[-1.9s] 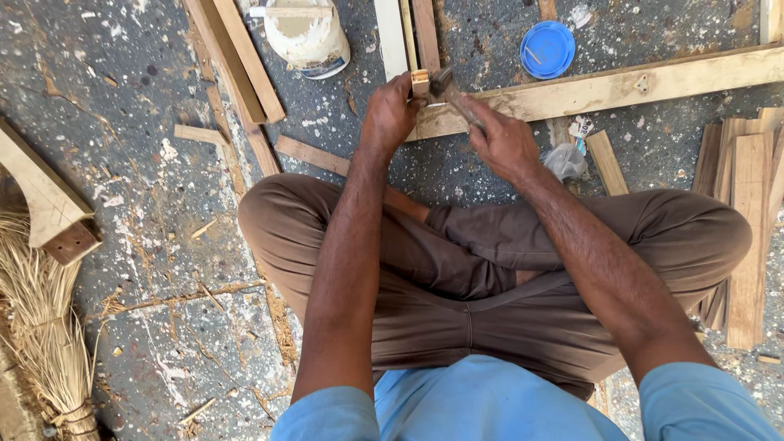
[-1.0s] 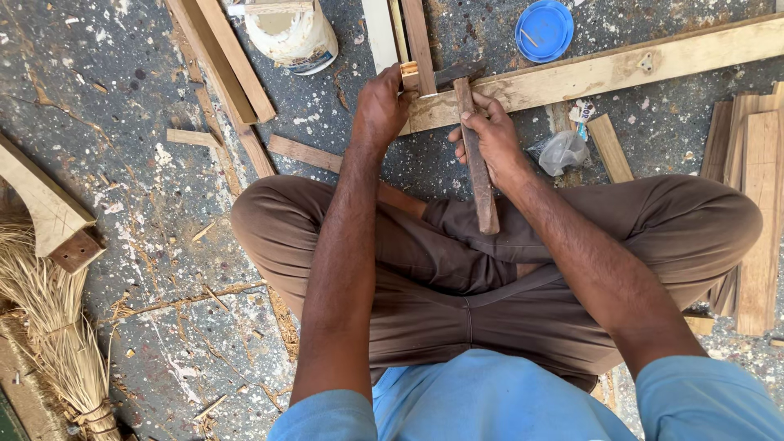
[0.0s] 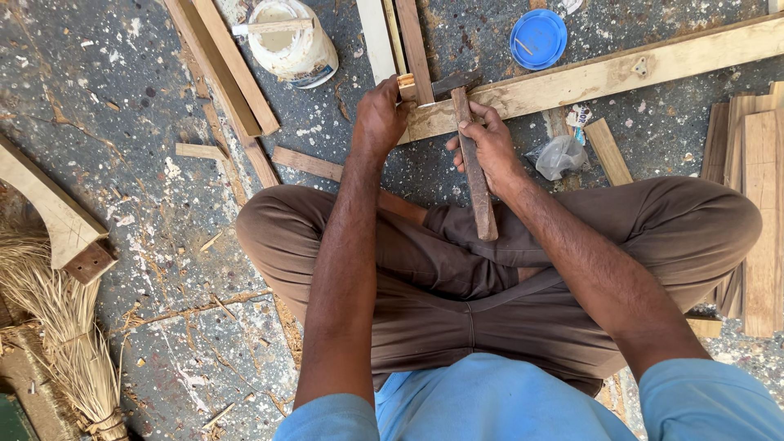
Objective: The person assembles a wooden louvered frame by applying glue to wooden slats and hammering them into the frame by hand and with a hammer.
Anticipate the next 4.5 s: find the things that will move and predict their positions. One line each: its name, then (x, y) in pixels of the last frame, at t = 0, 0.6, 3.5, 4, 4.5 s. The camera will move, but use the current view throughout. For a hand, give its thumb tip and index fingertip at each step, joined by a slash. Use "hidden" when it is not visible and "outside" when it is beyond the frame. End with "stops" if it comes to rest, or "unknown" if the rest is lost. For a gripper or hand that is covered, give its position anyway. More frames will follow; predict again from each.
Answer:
hammer with wooden handle: (470, 153) (474, 150) outside outside (549, 144)
short wooden block: (405, 86) (406, 88) hidden hidden outside
right hand: (463, 125)/(466, 106) (468, 121)/(471, 102) outside outside (530, 115)/(532, 90)

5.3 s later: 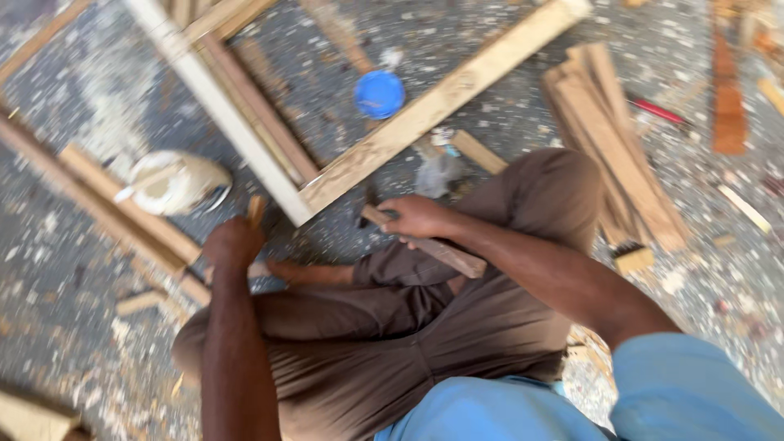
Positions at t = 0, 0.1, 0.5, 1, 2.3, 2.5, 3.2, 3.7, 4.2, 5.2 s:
short wooden block: (255, 212) (256, 221) (253, 229) (249, 240) stops
small clear plastic bag: (432, 175) (432, 175) (432, 175) (429, 179) (403, 181) (403, 177) (406, 181) (406, 186) (420, 189) (413, 197)
left hand: (257, 226)/(246, 225) (255, 236)/(244, 232) (265, 212)/(256, 210) (421, 188)/(409, 178) (392, 186)/(389, 189) (391, 186)/(388, 189) (391, 187)/(388, 189) (390, 186)/(388, 188) (392, 184)/(391, 186) (404, 196)/(405, 188)
right hand: (385, 226)/(378, 206) (389, 225)/(381, 208) (429, 186)/(446, 169) (436, 181)/(443, 175) (415, 191)/(415, 184) (409, 189)/(411, 182) (409, 193)/(410, 189) (414, 194)/(415, 192) (430, 188)/(425, 180) (499, 110)/(508, 105)

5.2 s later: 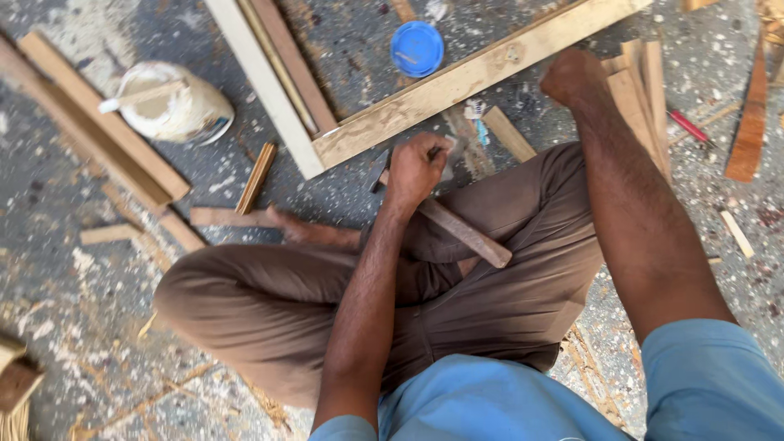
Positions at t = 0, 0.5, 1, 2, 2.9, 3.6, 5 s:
short wooden block: (256, 179) (256, 179) (256, 179) (262, 145) (274, 97) (291, 85) (307, 85)
small clear plastic bag: (446, 157) (282, 161) (134, 325) (170, 321) stops
left hand: (443, 151)/(447, 142) (239, 175)/(239, 166) (111, 325)/(105, 323) (257, 156)/(253, 154) (267, 117)/(259, 108) (279, 101)/(281, 99) (298, 106)/(298, 102)
right hand: (545, 82)/(555, 79) (525, 73)/(532, 73) (501, 86)/(511, 85) (371, 144)/(343, 117) (361, 126)/(323, 101) outside outside

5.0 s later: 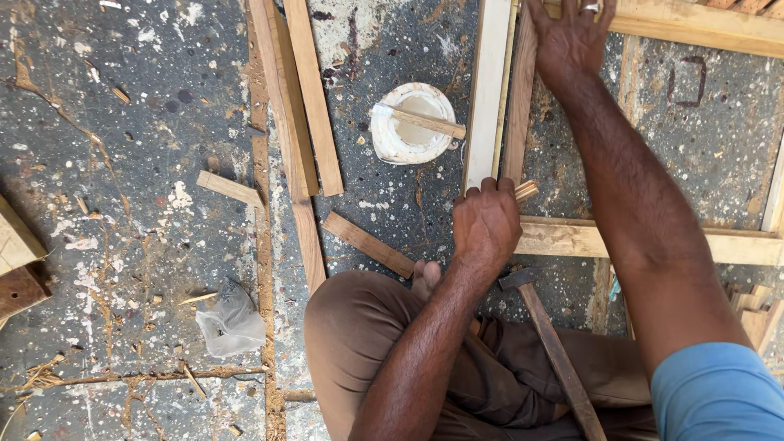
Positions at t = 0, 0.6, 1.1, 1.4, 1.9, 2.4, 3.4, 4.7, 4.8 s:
short wooden block: (522, 192) (520, 193) (509, 171) (510, 176) (577, 249) (544, 307) (530, 279) (527, 293) (528, 292)
large wooden frame: (588, 239) (588, 239) (588, 239) (588, 239) (588, 239) (664, 271) (660, 268) (648, 258) (647, 257)
left hand: (501, 204)/(500, 198) (497, 201)/(495, 197) (497, 186)/(488, 180) (498, 183)/(483, 175) (506, 209)/(484, 199) (479, 212)/(434, 193) (475, 207)/(444, 205) (473, 213)/(436, 202) (473, 213)/(434, 201)
right hand: (559, 43)/outside (562, 33)/outside (557, 183)/(551, 153) (565, 272)/(555, 243) (555, 264)/(574, 225) (535, 316)/(535, 287) (514, 276)/(529, 255) (501, 277)/(514, 276) (502, 278)/(515, 276)

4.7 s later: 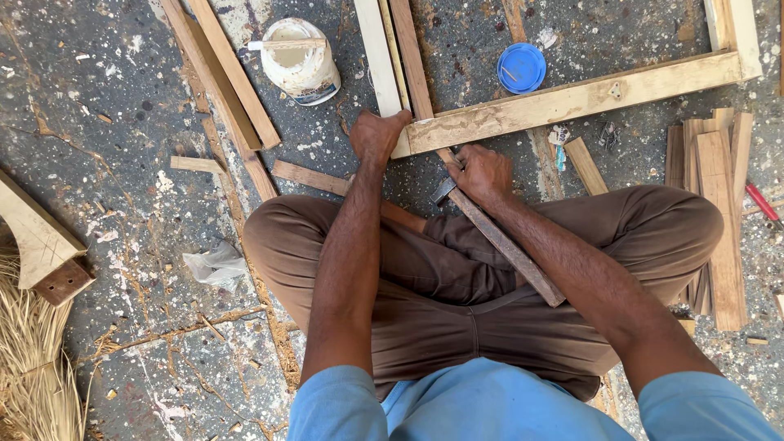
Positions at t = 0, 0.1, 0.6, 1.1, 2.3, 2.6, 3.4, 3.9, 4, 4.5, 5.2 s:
hammer with wooden handle: (500, 241) (500, 241) (500, 241) (500, 241) (500, 241) (500, 241) (500, 241) (487, 252) (488, 252) (486, 255) (508, 224)
large wooden frame: (573, 100) (573, 100) (572, 101) (574, 110) (559, 116) stops
left hand: (405, 117)/(378, 122) (406, 117)/(376, 123) (404, 117)/(377, 123) (405, 97)/(378, 104) (399, 103)/(389, 110) (403, 102)/(397, 107) (464, 134)/(465, 126) (410, 125)/(408, 119) (410, 127)/(409, 122) (414, 132)/(411, 128) (414, 133)/(412, 130)
right hand: (448, 166)/(462, 163) (448, 166)/(462, 163) (444, 168)/(459, 164) (616, 131)/(630, 132) (622, 159)/(629, 166) (630, 152)/(633, 156) (484, 144)/(479, 135) (466, 251)/(464, 198) (463, 253)/(461, 197) (459, 248)/(456, 204) (491, 215)/(496, 176)

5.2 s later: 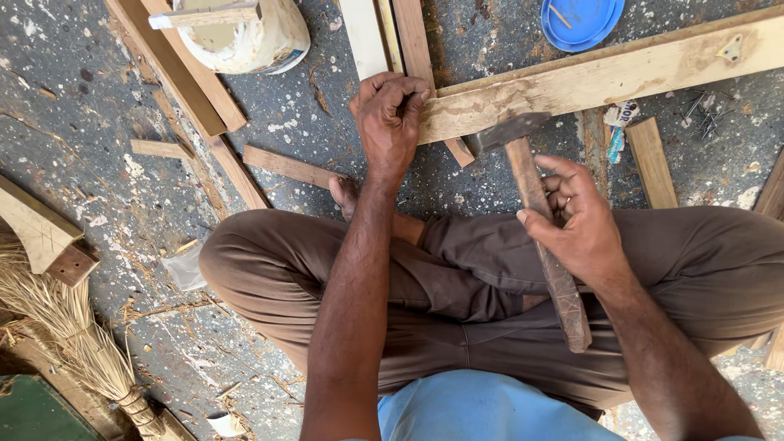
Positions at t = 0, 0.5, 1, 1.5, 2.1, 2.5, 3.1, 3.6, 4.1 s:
hammer with wooden handle: (544, 233) (544, 230) (543, 209) (522, 121) (514, 124) (519, 125) (529, 125) (524, 112) (515, 104)
left hand: (426, 92)/(423, 87) (428, 92)/(424, 87) (428, 94)/(427, 91) (429, 92)/(415, 62) (431, 93)/(412, 58) (428, 92)/(412, 59) (402, 59)/(382, 48) (417, 33)/(387, 22) (422, 33)/(388, 17)
right hand: (523, 217)/(538, 161) (525, 212)/(543, 157) (525, 196)/(562, 130) (502, 129)/(508, 81) (489, 128)/(482, 94) (496, 121)/(487, 90) (505, 127)/(500, 84) (495, 118)/(486, 85) (497, 105)/(486, 78)

